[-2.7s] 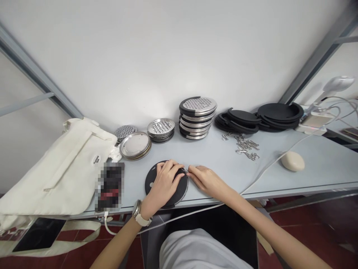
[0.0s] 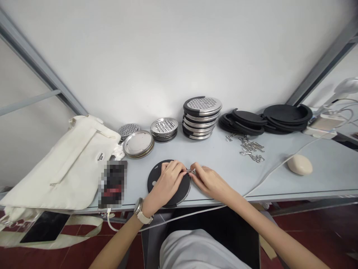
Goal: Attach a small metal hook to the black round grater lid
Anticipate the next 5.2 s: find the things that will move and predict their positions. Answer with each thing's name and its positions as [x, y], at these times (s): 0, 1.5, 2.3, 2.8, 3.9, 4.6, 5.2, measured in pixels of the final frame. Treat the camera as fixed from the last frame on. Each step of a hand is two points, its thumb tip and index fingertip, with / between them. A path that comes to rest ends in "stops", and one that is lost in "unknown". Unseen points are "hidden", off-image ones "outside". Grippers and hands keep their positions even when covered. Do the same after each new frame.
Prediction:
left hand: [185, 172]/[187, 175] [185, 174]/[191, 168] [186, 174]/[193, 170] [186, 174]/[194, 169] stops
right hand: [192, 175]/[190, 173] [192, 175]/[194, 181] [190, 179]/[194, 181] [190, 178]/[193, 180] [193, 179]/[194, 180] [193, 176]/[193, 179] [193, 177]/[192, 177]

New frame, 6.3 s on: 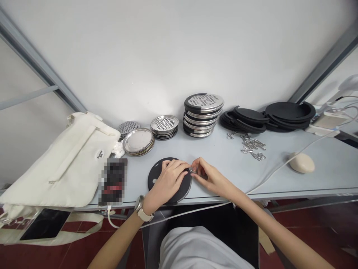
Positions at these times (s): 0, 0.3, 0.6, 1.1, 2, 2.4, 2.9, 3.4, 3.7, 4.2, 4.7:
right hand: [194, 175]/[193, 170] [196, 176]/[195, 170] [198, 176]/[196, 170] [195, 172]/[194, 170] [194, 173]/[192, 176] [194, 172]/[191, 176] [193, 174]/[194, 178] [194, 176]/[195, 176] stops

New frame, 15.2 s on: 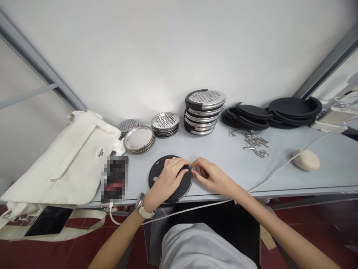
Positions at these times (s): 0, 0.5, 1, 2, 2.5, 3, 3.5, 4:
right hand: [195, 172]/[193, 170] [196, 173]/[195, 174] [196, 174]/[198, 172] stops

